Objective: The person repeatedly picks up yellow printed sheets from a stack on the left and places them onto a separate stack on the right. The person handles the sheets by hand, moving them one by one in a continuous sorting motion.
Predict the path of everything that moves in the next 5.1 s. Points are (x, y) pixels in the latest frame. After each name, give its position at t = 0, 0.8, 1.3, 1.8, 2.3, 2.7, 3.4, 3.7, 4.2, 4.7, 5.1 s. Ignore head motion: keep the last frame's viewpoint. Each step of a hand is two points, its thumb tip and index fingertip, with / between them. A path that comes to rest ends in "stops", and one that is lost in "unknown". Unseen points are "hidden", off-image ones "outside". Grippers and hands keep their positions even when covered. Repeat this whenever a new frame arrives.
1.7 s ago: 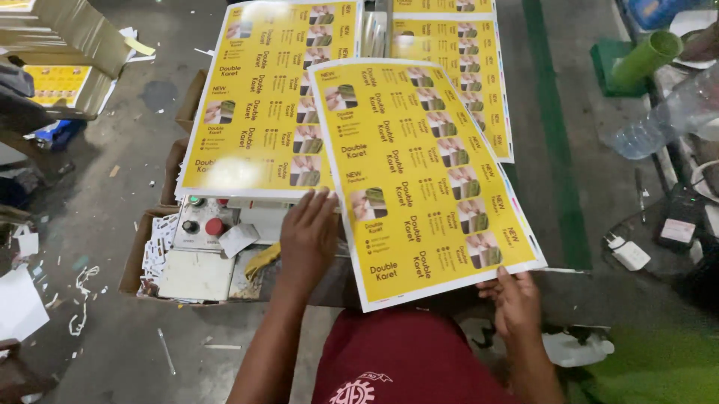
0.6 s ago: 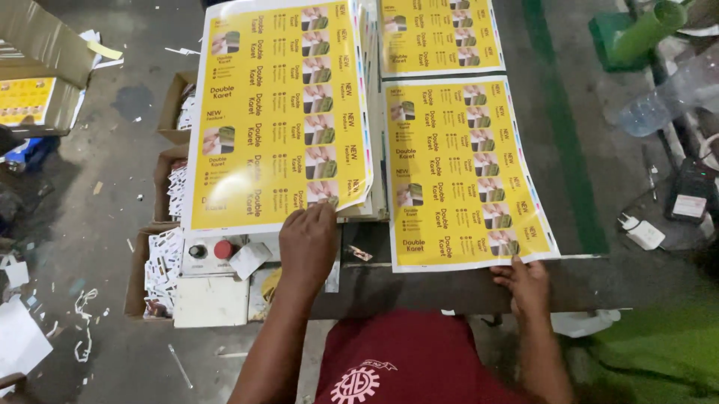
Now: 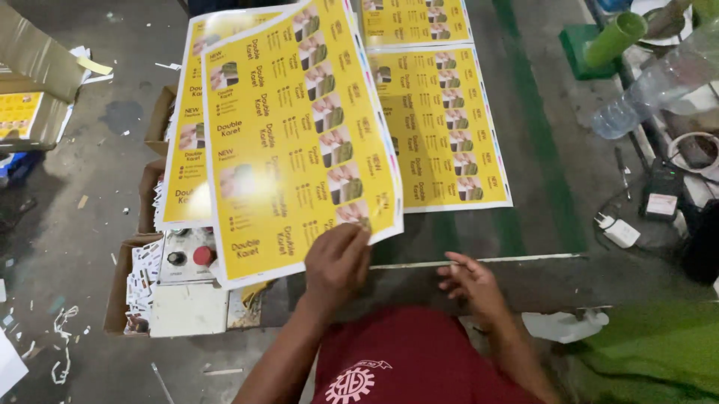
yellow printed sheet: (298, 140) (458, 177) (468, 196) (453, 173) (405, 40) stops
yellow printed sheet: (193, 123) (193, 123) (277, 120) (284, 123) (311, 136) (342, 168) (442, 184) (449, 199) (446, 174) (420, 49) (420, 49)
yellow printed sheet: hidden hidden hidden hidden (205, 135) (205, 135) (205, 135) (246, 125) (274, 126) (317, 149) (379, 170)
left hand: (367, 240)/(368, 232) (344, 242)/(308, 198) (301, 205)/(300, 199) (316, 221)/(317, 211) (373, 229)/(375, 219) (436, 296)/(435, 266) (329, 247)/(305, 210) (295, 230)/(300, 213) (297, 214)/(299, 207) (386, 247)/(384, 239) (413, 281)/(410, 256)
right hand: (454, 268)/(450, 254) (529, 274)/(525, 264) (532, 288)/(529, 280) (511, 260)/(511, 253) (468, 261)/(464, 248) (458, 258)/(449, 260) (537, 274)/(536, 261) (530, 286)/(528, 279) (507, 255)/(506, 248) (441, 267)/(437, 250) (463, 262)/(454, 257)

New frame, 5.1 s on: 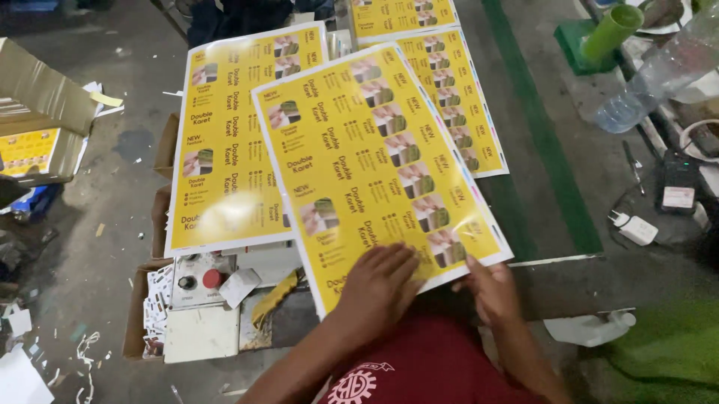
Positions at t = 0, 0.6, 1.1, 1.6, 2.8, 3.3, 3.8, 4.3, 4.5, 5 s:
yellow printed sheet: (376, 174) (465, 192) (457, 191) (439, 157) (409, 52) stops
yellow printed sheet: (225, 146) (225, 146) (271, 131) (268, 140) (430, 183) (459, 195) (443, 165) (403, 50) stops
yellow printed sheet: hidden hidden hidden hidden (256, 127) (263, 135) (264, 142) (284, 163) (328, 167) (414, 172)
left hand: (419, 282)/(415, 257) (317, 239)/(312, 228) (311, 225)/(307, 221) (305, 223)/(306, 223) (330, 236)/(303, 207) (297, 228)/(298, 220) (308, 218)/(307, 215) (358, 251)/(356, 243) (414, 255)/(413, 241) (347, 234)/(346, 214)
right hand: (471, 260)/(461, 255) (541, 276)/(541, 269) (532, 281)/(528, 276) (507, 234)/(507, 229) (528, 262)/(525, 252) (542, 281)/(540, 273) (509, 240)/(508, 238) (479, 258)/(475, 246) (434, 270)/(429, 249) (511, 253)/(507, 249)

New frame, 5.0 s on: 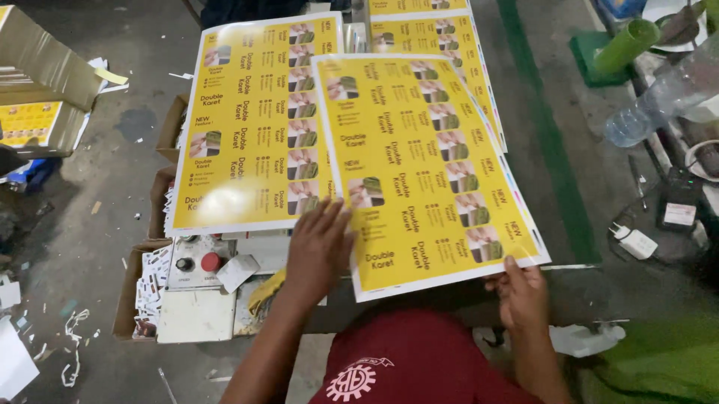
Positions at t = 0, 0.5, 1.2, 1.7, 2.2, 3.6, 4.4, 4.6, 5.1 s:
yellow printed sheet: (421, 174) (467, 198) (451, 159) (432, 36) (432, 36) (432, 36) (432, 36) (432, 36) hidden
yellow printed sheet: (258, 121) (272, 121) (277, 129) (326, 158) (420, 169) (449, 159) (431, 54) stops
yellow printed sheet: hidden hidden hidden (208, 126) (208, 126) (267, 131) (432, 177) (455, 186) (474, 203)
left hand: (352, 231)/(352, 211) (307, 229)/(311, 207) (304, 209)/(305, 203) (400, 249)/(395, 239) (364, 251)/(364, 225) (281, 218)/(282, 211) (353, 244)/(355, 228) (330, 241)/(303, 205) (292, 210)/(290, 204)
right hand: (511, 260)/(508, 256) (544, 291)/(542, 283) (511, 230)/(511, 226) (452, 265)/(447, 246) (508, 261)/(509, 253) (520, 248)/(525, 241) (512, 266)/(510, 258) (534, 271)/(533, 259) (546, 283)/(541, 279)

